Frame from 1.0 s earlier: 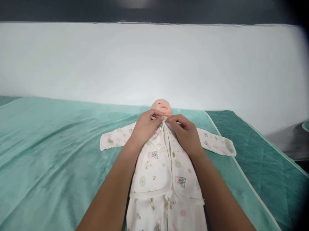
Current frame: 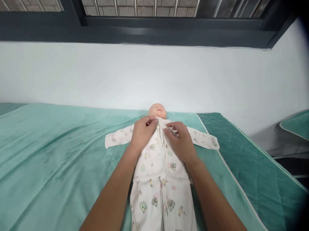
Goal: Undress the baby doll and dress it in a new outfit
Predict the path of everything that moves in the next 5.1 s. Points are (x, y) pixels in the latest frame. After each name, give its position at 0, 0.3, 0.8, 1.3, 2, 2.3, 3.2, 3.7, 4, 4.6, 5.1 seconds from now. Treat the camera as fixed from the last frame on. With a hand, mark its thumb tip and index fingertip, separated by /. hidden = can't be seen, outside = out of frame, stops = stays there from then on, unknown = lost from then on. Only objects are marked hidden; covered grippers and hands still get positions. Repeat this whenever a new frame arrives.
left hand: (157, 121)/(158, 124) (158, 133)/(158, 132) (162, 130)/(162, 132) (159, 132)/(159, 132) (163, 134)/(161, 131) (162, 134)/(159, 130) (156, 134)/(162, 132) (158, 139)/(159, 139) (161, 151)/(158, 149) (162, 147)/(159, 147) (163, 147)/(159, 148)
right hand: (165, 130)/(165, 127) (163, 134)/(165, 133) (166, 133)/(168, 137) (163, 133)/(162, 131) (160, 138)/(162, 134) (160, 139)/(162, 134) (166, 146)/(171, 152) (168, 144)/(171, 150) (166, 148)/(166, 148) (164, 147)/(165, 145) (166, 148)/(168, 145)

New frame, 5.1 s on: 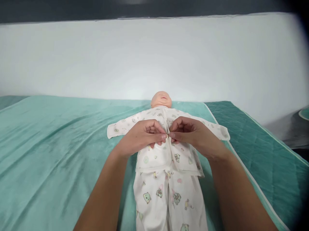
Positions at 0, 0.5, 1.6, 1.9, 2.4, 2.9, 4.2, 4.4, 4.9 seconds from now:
white printed baby jacket: (168, 139) (168, 139) (168, 140) (168, 140) (168, 139) (168, 139) (164, 135) stops
left hand: (168, 136)/(163, 137) (169, 136)/(164, 137) (169, 136)/(166, 131) (166, 139)/(165, 135) (170, 135)/(166, 140) (168, 131)/(162, 139) (110, 142)/(108, 129) (114, 134)/(114, 123) (105, 138)/(108, 127)
right hand: (172, 137)/(173, 133) (172, 136)/(173, 133) (171, 135)/(171, 133) (172, 136)/(171, 133) (173, 136)/(170, 134) (183, 120)/(181, 117) (225, 143)/(223, 134) (226, 142)/(223, 133) (228, 144)/(225, 134)

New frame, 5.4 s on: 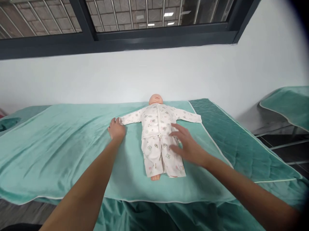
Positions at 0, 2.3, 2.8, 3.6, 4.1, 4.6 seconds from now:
left hand: (120, 126)/(119, 119) (119, 126)/(119, 124) (119, 126)/(120, 123) (125, 136)/(125, 130) (143, 166)/(144, 172) (148, 125)/(146, 124)

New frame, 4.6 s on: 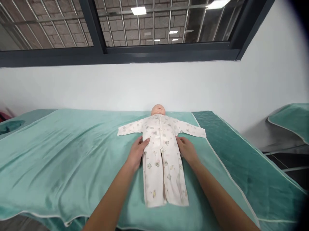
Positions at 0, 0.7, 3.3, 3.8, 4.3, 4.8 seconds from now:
left hand: (149, 138)/(148, 136) (138, 157)/(140, 154) unknown
right hand: (177, 136)/(177, 142) (181, 145)/(183, 146) unknown

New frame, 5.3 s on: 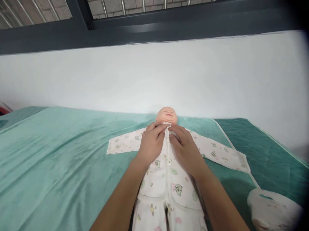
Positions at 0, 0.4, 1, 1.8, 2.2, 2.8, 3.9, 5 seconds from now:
white printed baby jacket: (168, 162) (169, 164) (168, 163) (170, 164) (170, 164) (171, 163) (171, 163) (196, 154)
left hand: (163, 130)/(171, 125) (166, 137)/(169, 135) (170, 145)/(174, 142) (172, 168)/(170, 166) (173, 166)/(169, 164) (173, 162)/(171, 163) (172, 164)/(172, 157) (140, 132)/(139, 130)
right hand: (172, 135)/(166, 129) (180, 144)/(176, 143) (177, 152)/(174, 146) (176, 165)/(175, 163) (175, 164)/(175, 163) (177, 163)/(176, 163) (174, 163)/(175, 161) (194, 134)/(187, 129)

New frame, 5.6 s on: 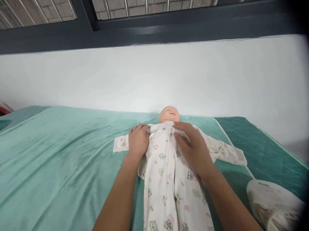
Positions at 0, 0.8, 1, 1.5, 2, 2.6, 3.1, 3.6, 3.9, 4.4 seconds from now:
baby doll: (171, 162) (172, 164) (180, 165) (186, 165) (179, 164) (168, 159) (170, 158) (165, 157) (164, 158) (159, 161)
white printed baby jacket: (144, 157) (144, 156) (147, 153) (149, 154) (147, 158) (202, 160) (201, 156) (203, 158) (203, 160) (200, 155)
left hand: (145, 132)/(150, 127) (139, 130)/(142, 130) (136, 129)/(140, 128) (136, 136)/(141, 131) (150, 137)/(148, 131) (141, 133)/(140, 126) (191, 138)/(192, 139) (208, 140)/(205, 136) (205, 138)/(201, 136) (195, 133)/(196, 129)
right hand: (179, 135)/(174, 127) (146, 136)/(145, 133) (152, 131)/(151, 129) (160, 125)/(159, 123) (152, 133)/(151, 129) (198, 140)/(195, 129) (206, 140)/(209, 135) (212, 138)/(209, 138) (210, 140)/(210, 138) (222, 141)/(219, 139)

